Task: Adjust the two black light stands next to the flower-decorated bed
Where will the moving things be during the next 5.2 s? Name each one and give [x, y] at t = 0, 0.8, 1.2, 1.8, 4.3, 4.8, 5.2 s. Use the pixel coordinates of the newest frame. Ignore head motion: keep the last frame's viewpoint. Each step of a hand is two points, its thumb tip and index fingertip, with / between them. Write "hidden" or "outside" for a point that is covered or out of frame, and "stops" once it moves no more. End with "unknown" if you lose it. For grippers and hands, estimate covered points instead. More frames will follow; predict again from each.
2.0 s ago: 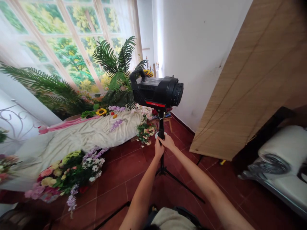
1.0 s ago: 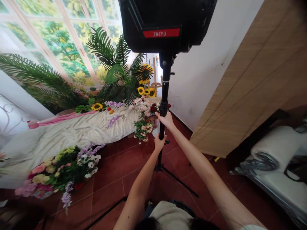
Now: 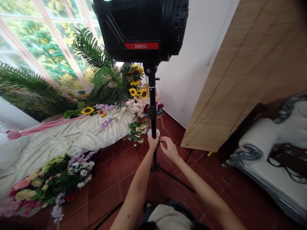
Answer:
right hand: [162, 143]/[160, 140] [161, 140]/[161, 141] [161, 138]/[161, 144] [161, 140]/[161, 145] outside outside outside

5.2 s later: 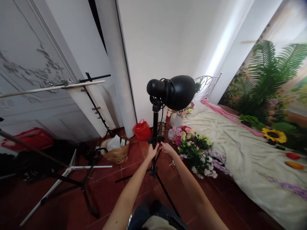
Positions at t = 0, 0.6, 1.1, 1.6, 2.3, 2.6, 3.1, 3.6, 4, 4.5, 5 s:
black dome lamp on tripod stand: [155, 123] [156, 123] [157, 123] [157, 123] [158, 123] [159, 122] [166, 85] [164, 91] stops
right hand: [161, 142]/[160, 147] [160, 149]/[159, 148] [161, 145]/[159, 143] [163, 153]/[162, 145] [152, 146]/[155, 141] [150, 142]/[151, 143] [148, 115]/[150, 120] [148, 118]/[151, 122] [148, 119]/[151, 123] [156, 143]/[158, 135] [160, 143]/[158, 141]

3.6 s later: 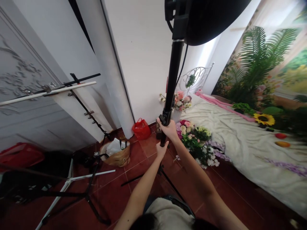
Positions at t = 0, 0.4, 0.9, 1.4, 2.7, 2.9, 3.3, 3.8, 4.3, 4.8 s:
black dome lamp on tripod stand: [171, 89] [170, 90] [168, 91] [167, 90] [165, 90] [166, 90] [166, 90] [164, 90] stops
left hand: [168, 143]/[166, 146] [167, 144]/[166, 147] [167, 143]/[166, 146] [167, 143]/[166, 146] [167, 143]/[167, 146] [167, 143]/[167, 145] [168, 143]/[167, 146] [168, 144]/[167, 147] [169, 144]/[167, 146] [166, 154]/[165, 150]
right hand: [158, 123]/[161, 127] [158, 123]/[161, 127] [168, 147]/[168, 138] [170, 145]/[167, 144] [167, 142]/[168, 143] [169, 144]/[168, 145] [171, 145]/[166, 144] [170, 144]/[168, 144] [167, 142]/[169, 146] [206, 201]/[208, 217]

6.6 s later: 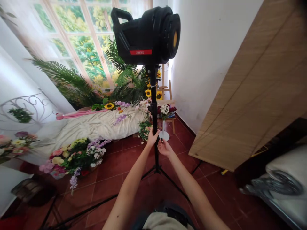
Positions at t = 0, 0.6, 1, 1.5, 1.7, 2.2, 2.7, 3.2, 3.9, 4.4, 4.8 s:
black ZHEYU studio light on tripod stand: [153, 86] [152, 87] [153, 87] [154, 87] [154, 87] [154, 87] [153, 82] [155, 106] [154, 114] stops
left hand: [159, 130]/[158, 128] [158, 128]/[158, 131] [159, 128]/[158, 131] [158, 128]/[158, 131] [158, 128]/[158, 131] [159, 128]/[158, 131] [160, 132]/[158, 130] [159, 135]/[158, 133] [159, 135]/[158, 134] stops
right hand: [162, 139]/[161, 140] [162, 138]/[160, 138] [161, 140]/[162, 138] [160, 138]/[163, 138] [161, 141]/[162, 138] [152, 117]/[159, 108] [147, 104]/[152, 98] [150, 123]/[153, 117] [151, 129]/[155, 122] [159, 141]/[160, 137] [161, 136]/[161, 137]

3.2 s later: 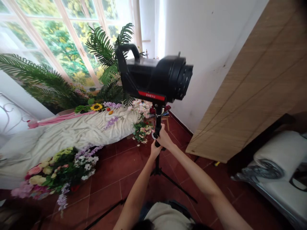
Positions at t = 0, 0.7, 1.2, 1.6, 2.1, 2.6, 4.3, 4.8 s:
black ZHEYU studio light on tripod stand: [159, 114] [159, 123] [159, 122] [158, 122] [159, 122] stops
right hand: [155, 134]/[157, 126] [156, 140]/[158, 132] [166, 154]/[166, 147] [165, 146]/[165, 147] [166, 147]/[165, 150] [165, 147]/[166, 151] [135, 215]/[131, 216] outside

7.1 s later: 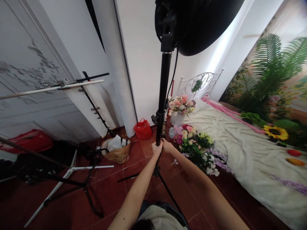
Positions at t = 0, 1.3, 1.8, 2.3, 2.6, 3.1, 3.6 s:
black dome lamp on tripod stand: [163, 92] [163, 94] [164, 93] [169, 73] [164, 101] [160, 124] [160, 125]
left hand: [162, 143]/[162, 144] [162, 143]/[161, 145] [162, 143]/[161, 145] [161, 153]/[159, 149] stops

